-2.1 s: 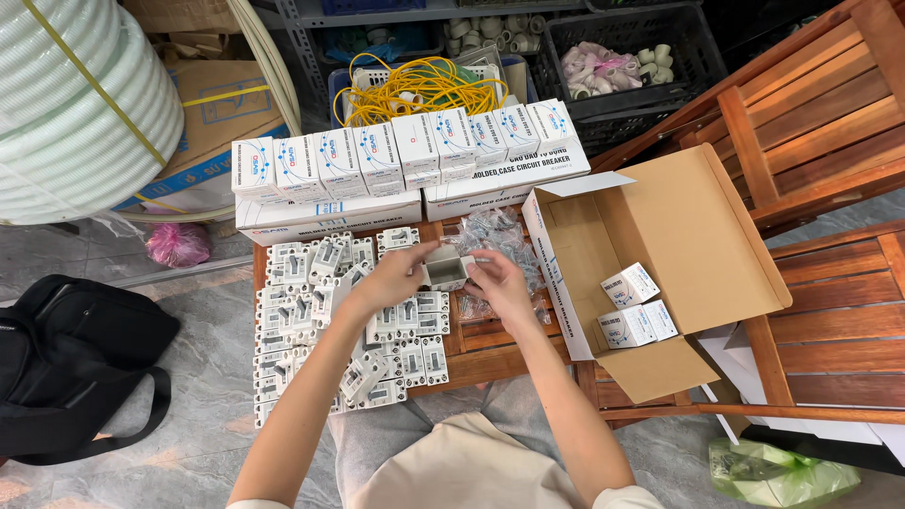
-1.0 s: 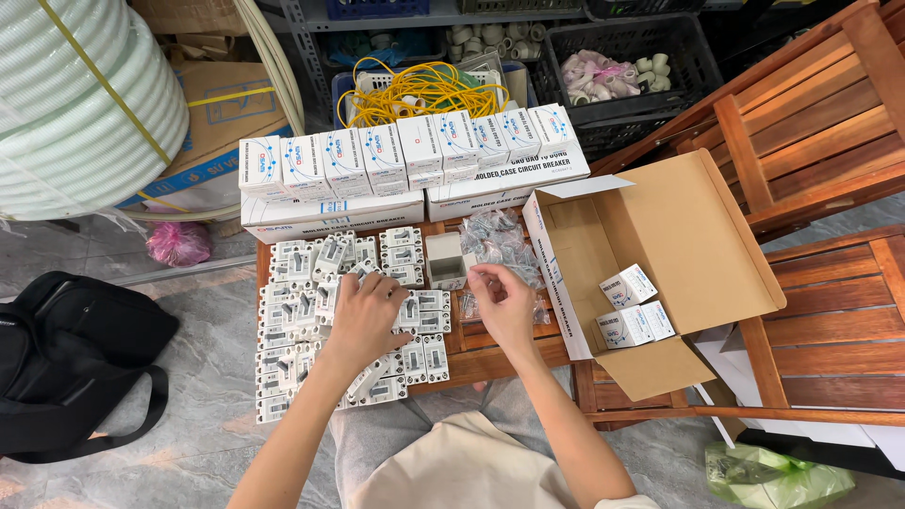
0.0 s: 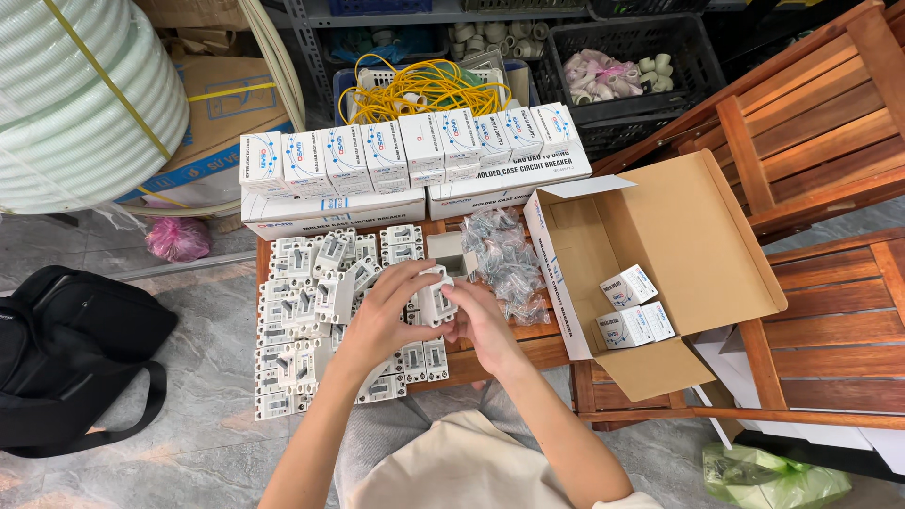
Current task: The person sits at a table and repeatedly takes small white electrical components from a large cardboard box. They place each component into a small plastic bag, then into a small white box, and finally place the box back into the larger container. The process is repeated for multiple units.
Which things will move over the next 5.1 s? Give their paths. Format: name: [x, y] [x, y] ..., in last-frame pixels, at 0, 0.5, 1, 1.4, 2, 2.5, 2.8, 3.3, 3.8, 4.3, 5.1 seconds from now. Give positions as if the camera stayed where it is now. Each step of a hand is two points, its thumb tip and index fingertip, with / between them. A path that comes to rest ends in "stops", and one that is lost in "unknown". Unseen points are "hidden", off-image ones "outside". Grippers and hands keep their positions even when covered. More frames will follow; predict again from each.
white circuit breaker: [434, 297] [431, 297] [458, 261] [463, 256] [456, 261] [460, 259] [455, 264] [447, 267] [449, 267] hidden hidden
small clear bag of screws: hidden hidden hidden hidden hidden hidden hidden hidden [502, 249] [473, 258] [446, 261]
left hand: [446, 321]/[441, 279] [444, 323]/[434, 278] [429, 295]/[430, 252] [435, 284]/[430, 261] [440, 288]/[426, 269] [443, 286]/[432, 266] [438, 285]/[428, 266] [433, 286]/[423, 266] [430, 288]/[426, 263] [466, 265]/[456, 249] [445, 266]/[437, 254]
right hand: [443, 288]/[431, 286] [436, 305]/[427, 304] [467, 266]/[471, 249] [457, 269]/[481, 248] [447, 273]/[454, 250] [451, 273]/[457, 255] [447, 277]/[452, 261] [489, 249]/[488, 242] [495, 241]/[495, 242] [487, 250]/[485, 240] [449, 282]/[446, 264]

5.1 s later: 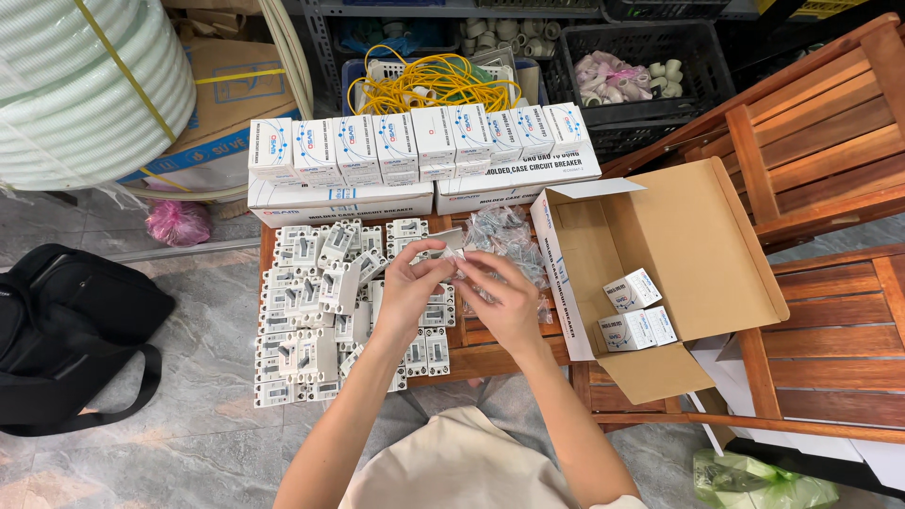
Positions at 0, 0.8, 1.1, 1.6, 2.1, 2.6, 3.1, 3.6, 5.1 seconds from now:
small clear bag of screws: [454, 257] [442, 256] [433, 265] hidden hidden hidden hidden hidden hidden
left hand: [453, 263]/[444, 250] [416, 252]/[412, 245] [422, 264]/[418, 264] [424, 263]/[427, 260] [435, 265]/[440, 259] [433, 268]/[440, 259] [432, 268]/[424, 255] [434, 274]/[440, 254] [432, 272]/[434, 273]
right hand: [457, 279]/[455, 260] [459, 259]/[454, 252] [444, 267]/[439, 264] [440, 273]/[432, 275] [485, 247]/[480, 236] [470, 235]/[473, 226] [464, 257]/[460, 236] [466, 266]/[456, 254] [465, 273]/[458, 268]

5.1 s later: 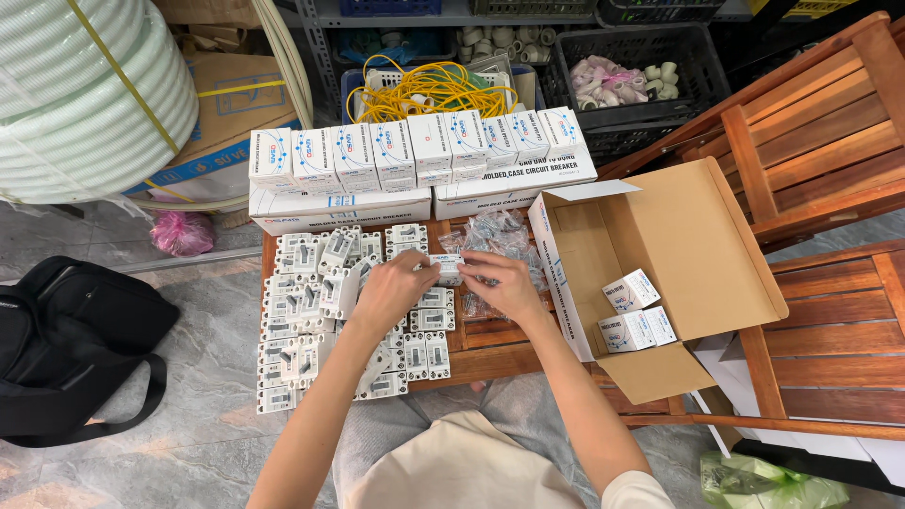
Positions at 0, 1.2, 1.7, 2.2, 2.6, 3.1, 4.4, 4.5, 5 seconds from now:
small white product box: [445, 269] [450, 263] [449, 265] [506, 198] [507, 138] [501, 128] stops
small white product box: [631, 291] [631, 291] [631, 291] [631, 291] [631, 291] [631, 291] [455, 257] stops
left hand: [432, 275]/[434, 276] [431, 281]/[443, 279] [434, 277]/[444, 278] [449, 290]/[428, 237] [446, 293]/[430, 259] [446, 292]/[432, 265] [448, 269]/[456, 263] [443, 267]/[452, 265] [440, 272]/[447, 265]
right hand: [464, 275]/[457, 270] [463, 280]/[457, 278] [458, 280]/[456, 273] [529, 219]/[524, 190] [525, 165]/[518, 144] [559, 193]/[568, 177] [454, 277]/[452, 236] [455, 276]/[452, 234] [453, 281]/[456, 245]

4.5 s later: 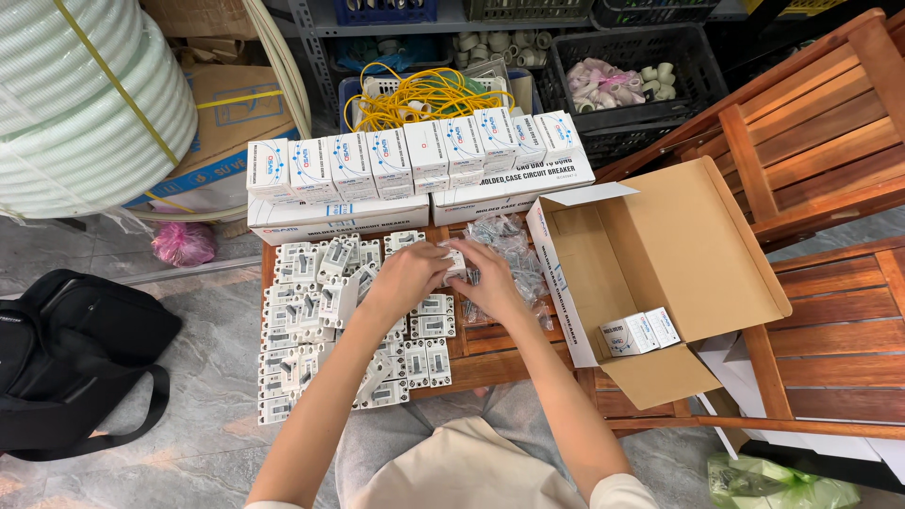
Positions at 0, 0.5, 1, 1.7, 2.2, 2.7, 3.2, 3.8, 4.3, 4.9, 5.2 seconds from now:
left hand: [441, 273]/[450, 270] [438, 278]/[445, 271] [436, 285]/[443, 274] [437, 283]/[447, 272] [446, 263]/[466, 254] [434, 249]/[445, 248] [445, 270]/[432, 250] [438, 279]/[434, 258] [410, 289]/[423, 264] [423, 282]/[433, 254] [426, 280]/[433, 261]
right hand: [452, 281]/[449, 240] [451, 287]/[454, 250] [450, 288]/[457, 251] [451, 287]/[461, 254] [450, 291]/[460, 257] [451, 294]/[456, 257] [453, 276]/[480, 243] [472, 279]/[474, 251] [461, 276]/[465, 266] stops

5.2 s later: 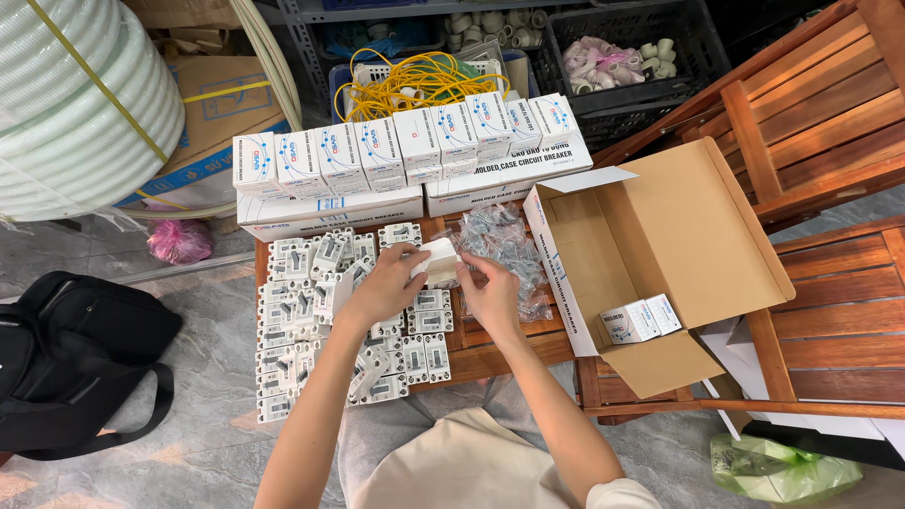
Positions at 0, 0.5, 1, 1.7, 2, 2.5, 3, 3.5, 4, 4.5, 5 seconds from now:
white circuit breaker: hidden hidden hidden [395, 311] [421, 312] [429, 305] [439, 304] [447, 262] [454, 258] [446, 262] [449, 270]
left hand: [421, 275]/[428, 255] [435, 287]/[433, 254] [414, 291]/[412, 271] [393, 345]/[392, 295] [424, 336]/[427, 290] [435, 329]/[429, 279] [435, 340]/[436, 253] [436, 289]/[432, 247] stops
right hand: [459, 266]/[461, 254] [508, 275]/[520, 255] [503, 269]/[507, 257] [447, 318]/[448, 305] [437, 303]/[423, 298] [429, 309]/[420, 312] [444, 287]/[442, 261] [459, 253]/[474, 234] [447, 263]/[466, 240] [437, 271]/[449, 257] [500, 261]/[510, 251]

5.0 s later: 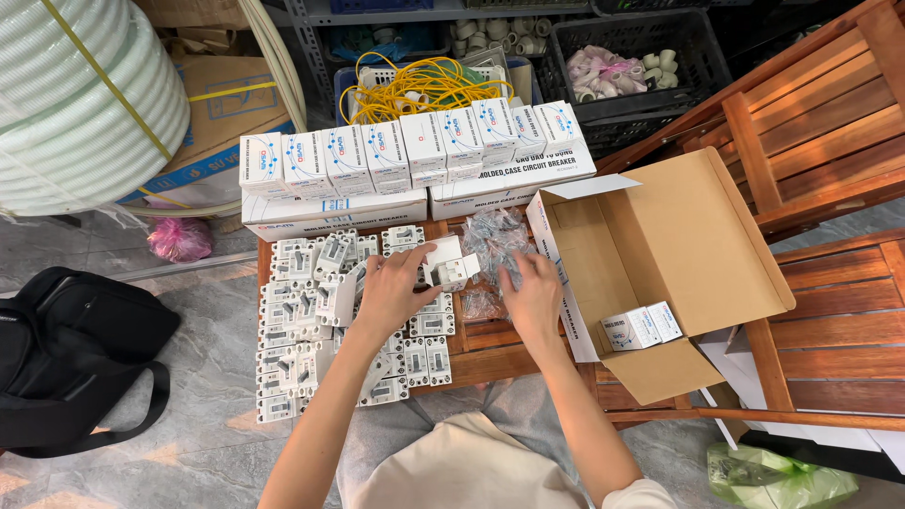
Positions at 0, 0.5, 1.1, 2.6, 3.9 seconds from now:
small clear bag of screws: hidden [529, 277] [465, 269] [449, 275] [449, 282]
left hand: [431, 289]/[431, 247] [436, 289]/[433, 247] [464, 289]/[463, 270] [452, 300]/[448, 255] [449, 285]/[449, 270]
right hand: [502, 265]/[512, 255] [523, 262]/[521, 258] [472, 266]/[471, 253] [458, 282]/[458, 264] [454, 287]/[454, 271]

